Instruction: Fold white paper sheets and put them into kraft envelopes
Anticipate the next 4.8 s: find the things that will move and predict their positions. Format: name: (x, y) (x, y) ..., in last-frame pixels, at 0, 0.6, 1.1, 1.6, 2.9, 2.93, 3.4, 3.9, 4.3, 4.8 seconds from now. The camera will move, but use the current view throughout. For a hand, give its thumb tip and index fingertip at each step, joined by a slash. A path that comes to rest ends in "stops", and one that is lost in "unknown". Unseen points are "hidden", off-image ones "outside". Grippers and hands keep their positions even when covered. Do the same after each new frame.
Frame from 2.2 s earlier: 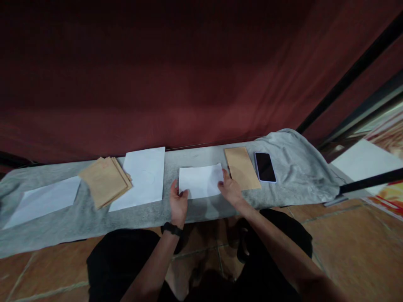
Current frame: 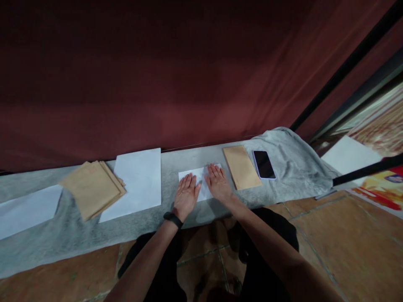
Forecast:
left hand: (200, 187)/(198, 177) (192, 183)/(187, 172) (203, 196)/(200, 182) (193, 195)/(185, 183) (197, 184)/(189, 173) (197, 185)/(189, 173) (202, 197)/(203, 183) (195, 193)/(190, 180) (203, 187)/(201, 175) (192, 176)/(190, 169)
right hand: (207, 178)/(209, 169) (209, 176)/(217, 165) (206, 187)/(210, 174) (209, 186)/(216, 173) (209, 177)/(216, 166) (209, 177)/(216, 166) (208, 190)/(208, 178) (212, 191)/(218, 176) (209, 186)/(209, 175) (198, 200)/(198, 185)

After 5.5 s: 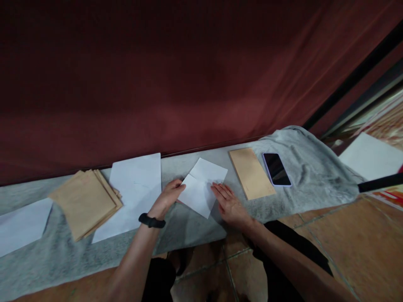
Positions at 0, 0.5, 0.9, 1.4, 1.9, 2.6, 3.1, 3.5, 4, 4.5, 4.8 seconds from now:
folded white paper sheet: (203, 186) (205, 186) (207, 186) (208, 179) (209, 184) (209, 186) (208, 188) (207, 187) (209, 187) (209, 187) (210, 184)
left hand: (187, 186)/(185, 189) (187, 191)/(189, 185) (192, 200)/(197, 188) (195, 190)/(196, 187) (196, 187)/(196, 182) (196, 189)/(194, 177) (196, 190)/(194, 179) (198, 191)/(197, 181) (213, 197)/(204, 182) (215, 199)/(204, 182) (216, 196)/(209, 180)
right hand: (220, 205)/(210, 190) (226, 201)/(211, 193) (226, 201)/(212, 195) (223, 191)/(219, 188) (225, 190)/(228, 175) (219, 192)/(216, 182) (211, 195)/(213, 181) (216, 191)/(216, 177) (216, 195)/(218, 180) (224, 186)/(226, 180) (224, 180)/(225, 172)

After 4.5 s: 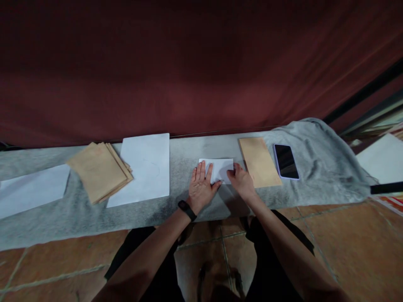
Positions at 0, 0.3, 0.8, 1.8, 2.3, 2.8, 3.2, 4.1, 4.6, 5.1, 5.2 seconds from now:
left hand: (220, 182)/(211, 165) (222, 180)/(216, 165) (221, 177)/(220, 164) (218, 180)/(217, 164) (213, 178)/(209, 165) (229, 175)/(231, 165) (229, 170)/(230, 161) (220, 175)/(222, 162) (220, 175)/(220, 162) (218, 177)/(213, 162) (217, 177)/(212, 162)
right hand: (230, 171)/(232, 166) (231, 166)/(232, 159) (232, 166)/(232, 158) (218, 177)/(219, 164) (220, 180)/(225, 165) (219, 189)/(218, 176) (218, 193)/(220, 180) (220, 178)/(220, 165) (219, 172)/(222, 159) (220, 170)/(225, 157) (220, 170)/(226, 157)

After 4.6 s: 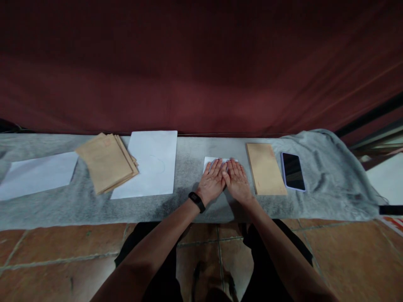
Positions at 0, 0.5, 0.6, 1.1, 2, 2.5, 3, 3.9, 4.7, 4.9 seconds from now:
left hand: (224, 178)/(226, 164) (223, 179)/(219, 164) (222, 180)/(217, 164) (214, 180)/(209, 164) (224, 192)/(222, 175) (212, 183)/(216, 175) (211, 177)/(215, 175) (209, 170)/(211, 156) (222, 182)/(223, 169) (222, 184)/(220, 168)
right hand: (225, 174)/(228, 162) (225, 173)/(232, 160) (225, 173)/(232, 160) (226, 173)/(234, 160) (226, 186)/(231, 171) (226, 185)/(233, 170) (232, 180)/(231, 170) (235, 170)/(239, 159) (226, 180)/(230, 167) (226, 181)/(232, 167)

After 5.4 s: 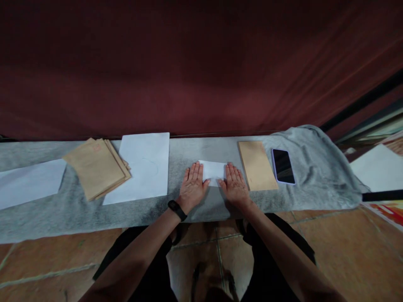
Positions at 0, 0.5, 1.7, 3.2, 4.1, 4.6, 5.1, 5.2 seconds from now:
left hand: (208, 180)/(203, 165) (216, 182)/(218, 169) (214, 180)/(210, 165) (212, 176)/(217, 166) (222, 186)/(224, 170) (220, 184)/(224, 170) (215, 174)/(214, 162) (215, 172)/(212, 160)
right hand: (220, 181)/(226, 166) (222, 180)/(226, 167) (220, 176)/(225, 163) (227, 178)/(220, 176) (218, 175)/(217, 165) (218, 173)/(219, 163) (220, 176)/(225, 163) (219, 176)/(226, 163)

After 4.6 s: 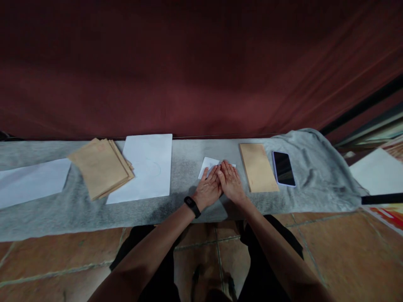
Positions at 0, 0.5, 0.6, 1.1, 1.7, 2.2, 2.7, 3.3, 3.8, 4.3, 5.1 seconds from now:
left hand: (222, 185)/(225, 171) (217, 175)/(216, 163) (216, 173)/(214, 162) (209, 170)/(204, 157) (228, 182)/(231, 171) (230, 177)/(234, 169) (226, 172)/(229, 162) (206, 172)/(201, 162) (205, 173)/(202, 164) (206, 163)/(204, 162) (220, 178)/(213, 179)
right hand: (220, 174)/(221, 164) (221, 177)/(226, 164) (221, 177)/(228, 165) (222, 179)/(231, 166) (217, 194)/(221, 181) (215, 204)/(219, 189) (220, 201)/(218, 187) (230, 177)/(224, 171) (226, 172)/(228, 161) (227, 171)/(226, 174) unknown

